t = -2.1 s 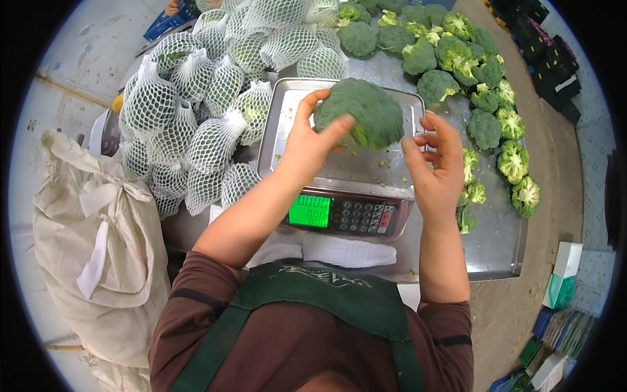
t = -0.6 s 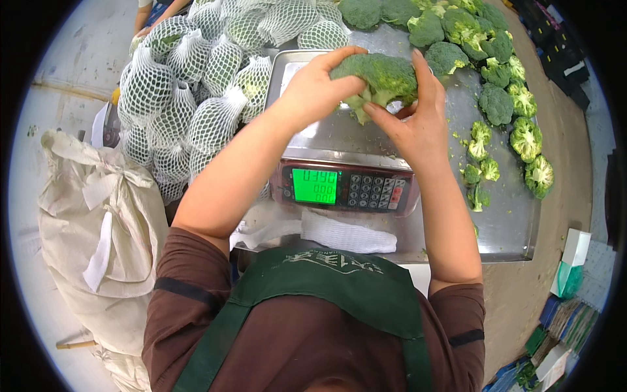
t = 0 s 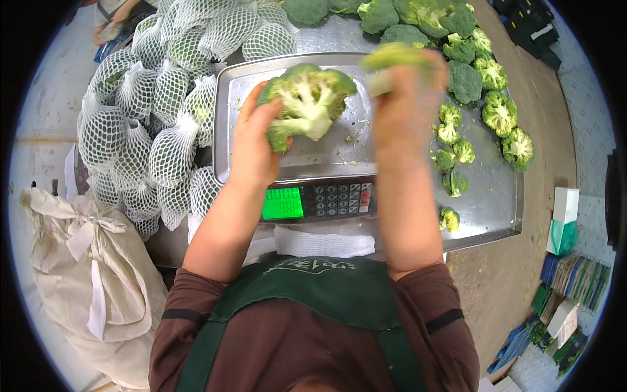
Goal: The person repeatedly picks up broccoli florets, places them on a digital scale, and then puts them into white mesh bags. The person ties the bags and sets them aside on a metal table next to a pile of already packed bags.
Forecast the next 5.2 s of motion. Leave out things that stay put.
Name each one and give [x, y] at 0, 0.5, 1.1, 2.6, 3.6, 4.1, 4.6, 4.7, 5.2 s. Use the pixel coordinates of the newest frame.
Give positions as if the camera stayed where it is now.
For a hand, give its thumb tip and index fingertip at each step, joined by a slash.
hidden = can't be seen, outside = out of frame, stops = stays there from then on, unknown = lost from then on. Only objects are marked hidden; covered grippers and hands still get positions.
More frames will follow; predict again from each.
broccoli head: [307, 100] [287, 97] [287, 97] [287, 97] [287, 97] [337, 176] [298, 147] [269, 126] [136, 16]
small broccoli piece: [394, 65] [438, 146] [413, 173] stops
white foam mesh sleeve: [323, 242] [323, 242] [297, 248] [330, 228] [302, 84] [335, 199] [299, 155] [269, 125] [136, 15]
left hand: [277, 105]/[275, 87] [285, 132]/[268, 85] [350, 228]/[357, 215] [348, 171]/[354, 143] [253, 75]/[268, 87] [292, 150]/[316, 135] [227, 130]/[247, 100] [207, 109]/[223, 82] [116, 22]/[123, 19]
right hand: [391, 66]/[419, 50] [431, 182]/[443, 170] [359, 230]/[367, 210] [361, 159]/[360, 155] [330, 51]/[324, 48] [401, 56]/[334, 73] [315, 82]/[294, 80] [298, 100]/[282, 86] [406, 106]/[403, 97]

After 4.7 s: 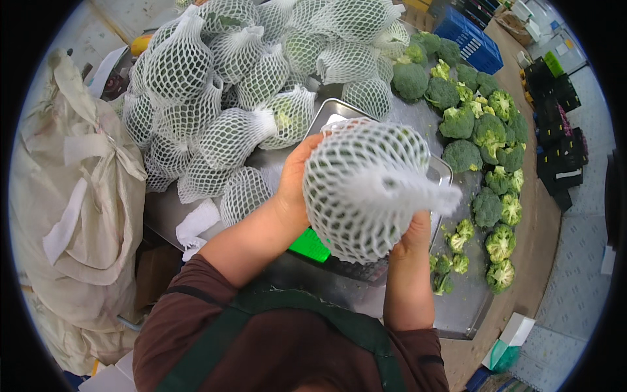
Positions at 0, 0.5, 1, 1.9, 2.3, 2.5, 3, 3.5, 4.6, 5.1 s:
broccoli head: [364, 188] outside outside hidden hidden hidden hidden hidden hidden hidden
broccoli head: [461, 155] [461, 155] [461, 153] [404, 199] [407, 191] [407, 191] [407, 191] [407, 191] [342, 10] outside
white foam mesh sleeve: [370, 191] outside outside hidden hidden hidden hidden hidden hidden hidden
white foam mesh sleeve: hidden hidden hidden [244, 262] [312, 285] [321, 311] [379, 315] [379, 305] [345, 11] outside
left hand: [325, 138]/[359, 131] outside outside [246, 266]/[249, 252] [302, 287]/[307, 272] [355, 277]/[375, 212] [379, 243]/[386, 235] [352, 292]/[381, 255] outside outside
right hand: [402, 186]/[391, 163] [453, 222]/[453, 213] [447, 165]/[468, 142] [412, 228]/[446, 211] [352, 289]/[362, 272] [371, 284]/[387, 267] [425, 254]/[429, 244] [383, 303]/[389, 265] [445, 206]/[447, 189] [479, 214]/[499, 208]

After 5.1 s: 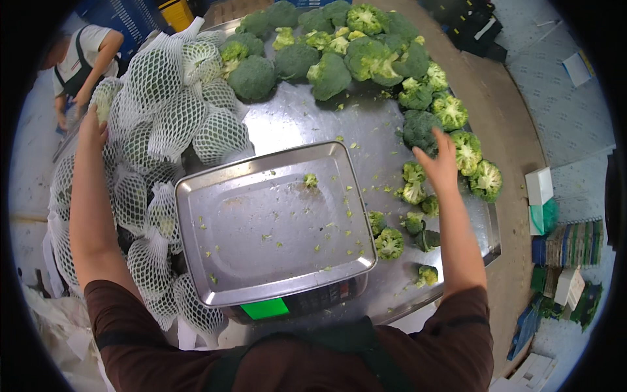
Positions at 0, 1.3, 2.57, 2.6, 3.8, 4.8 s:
broccoli head: [421, 130] [509, 208] hidden hidden [274, 254] [306, 248]
white foam mesh sleeve: outside outside [241, 342] [246, 351] [253, 320] [259, 311]
left hand: [95, 102]/[95, 112] [396, 326]/[408, 282] [210, 367]/[206, 343] [227, 372]/[224, 343] [245, 277]/[256, 242] [210, 286]/[229, 234]
right hand: [418, 151]/[437, 129] [500, 244]/[542, 214] [244, 353]/[227, 337] [248, 350]/[231, 338] [310, 289]/[325, 224] [301, 279]/[292, 270]

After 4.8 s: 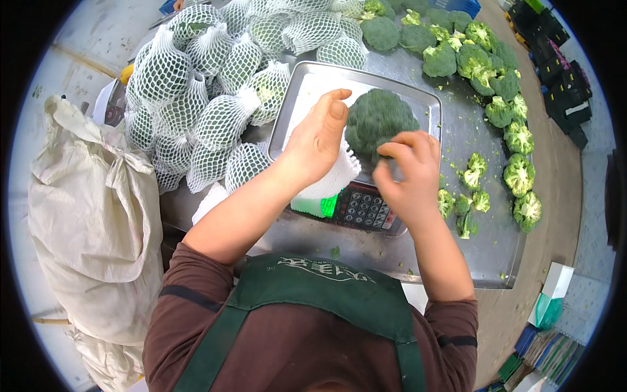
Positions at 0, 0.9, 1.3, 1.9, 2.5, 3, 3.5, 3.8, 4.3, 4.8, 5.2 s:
broccoli head: [380, 125] [380, 125] [380, 125] [396, 171] outside outside hidden hidden hidden hidden hidden
broccoli head: [474, 64] [474, 64] [474, 64] [474, 64] [474, 64] [477, 57] [466, 81] [377, 120] stops
white foam mesh sleeve: [328, 179] [398, 264] [390, 195] [363, 110] outside outside hidden hidden hidden hidden hidden
white foam mesh sleeve: [209, 202] [209, 202] [209, 202] [209, 202] [209, 202] [209, 202] [209, 202] [209, 202] [209, 202] [224, 215] [337, 228]
left hand: [335, 101]/[348, 97] [370, 179]/[376, 197] [351, 167]/[357, 143] [370, 131]/[398, 136] outside outside [229, 91]/[231, 85] [118, 125]/[107, 117] [117, 178]/[106, 174] [226, 198]/[228, 189] [360, 189]/[366, 162]
right hand: [383, 163]/[388, 143] [394, 207]/[390, 188] [416, 213]/[422, 186] [469, 146]/[463, 108] [435, 123]/[430, 117] [466, 66]/[479, 42] [472, 107]/[499, 96] [395, 162]/[416, 125] [396, 194]/[404, 174] [365, 213]/[377, 189] [378, 183]/[387, 170]

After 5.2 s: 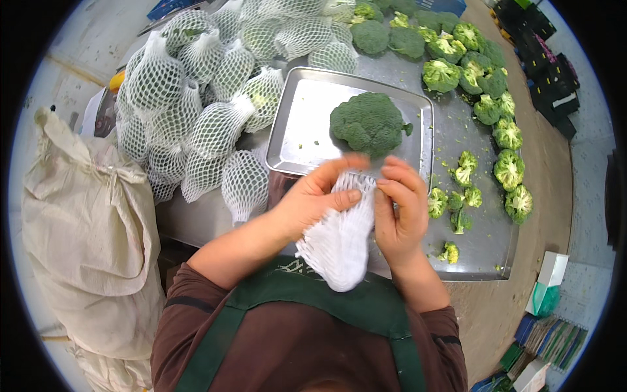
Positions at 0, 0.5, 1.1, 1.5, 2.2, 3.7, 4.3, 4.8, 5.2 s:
broccoli head: [367, 123] [367, 123] [365, 125] [375, 166] outside hidden hidden hidden hidden
broccoli head: [508, 170] [508, 170] [508, 170] [508, 170] [508, 170] [356, 62] [385, 110] stops
white foam mesh sleeve: [341, 233] [391, 227] [375, 132] [379, 170] outside hidden hidden hidden hidden
large woven sack: [88, 235] [88, 235] [88, 235] [88, 235] hidden [82, 254] [75, 259] [73, 248] [77, 252]
small bunch of foam sleeves: hidden hidden hidden hidden hidden hidden [68, 223] [52, 211] hidden
left hand: [360, 194]/[363, 167] [338, 241]/[358, 226] [347, 88]/[376, 102] [325, 118]/[360, 112] outside/[225, 3] [71, 239]/[64, 231] [68, 277]/[63, 264] [70, 247]/[65, 234] [77, 253]/[71, 243]
right hand: [377, 187]/[386, 174] [405, 227]/[397, 201] [439, 128]/[427, 119] [406, 128]/[389, 118] [487, 172]/[491, 169] [163, 172]/[143, 152] [93, 254]/[83, 234] [87, 181]/[75, 160] [109, 191]/[82, 169]

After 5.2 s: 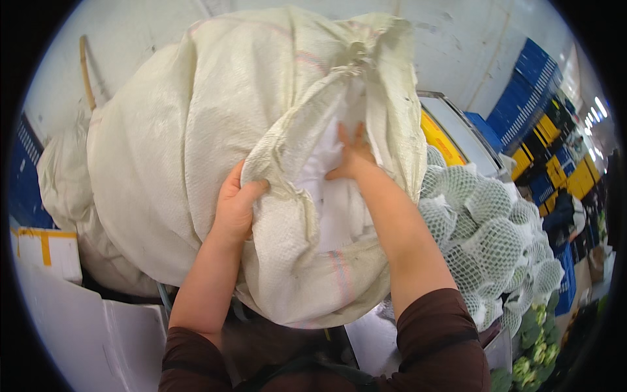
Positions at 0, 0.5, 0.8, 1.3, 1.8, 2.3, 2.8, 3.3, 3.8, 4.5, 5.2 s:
broccoli head: [500, 381] [500, 381] [500, 381] [500, 381] [500, 381] [500, 381] [500, 381] [500, 381] [500, 381] [511, 369] [538, 336]
white foam mesh sleeve: hidden hidden hidden hidden hidden [442, 368] outside outside outside [511, 368] [540, 338]
large woven sack: [250, 167] [248, 161] [281, 163] [282, 197] stops
large bunch of foam sleeves: [328, 167] [366, 167] [441, 269] [406, 349] [412, 336] [398, 374] [407, 345] [407, 345] [407, 345] [407, 345] hidden
left hand: [263, 183]/[268, 157] [277, 176]/[280, 154] [341, 198]/[317, 141] [426, 368]/[436, 357] [453, 349]/[459, 341] outside/[439, 384] outside outside [517, 391]/outside [518, 350]/[514, 344] [545, 320]/[543, 324]
right hand: [332, 179]/[343, 122] [371, 178]/[376, 148] [456, 317]/[470, 272] outside/[413, 383] [402, 388]/[422, 375] outside outside outside outside [512, 389]/[517, 382] [524, 380]/[524, 374]

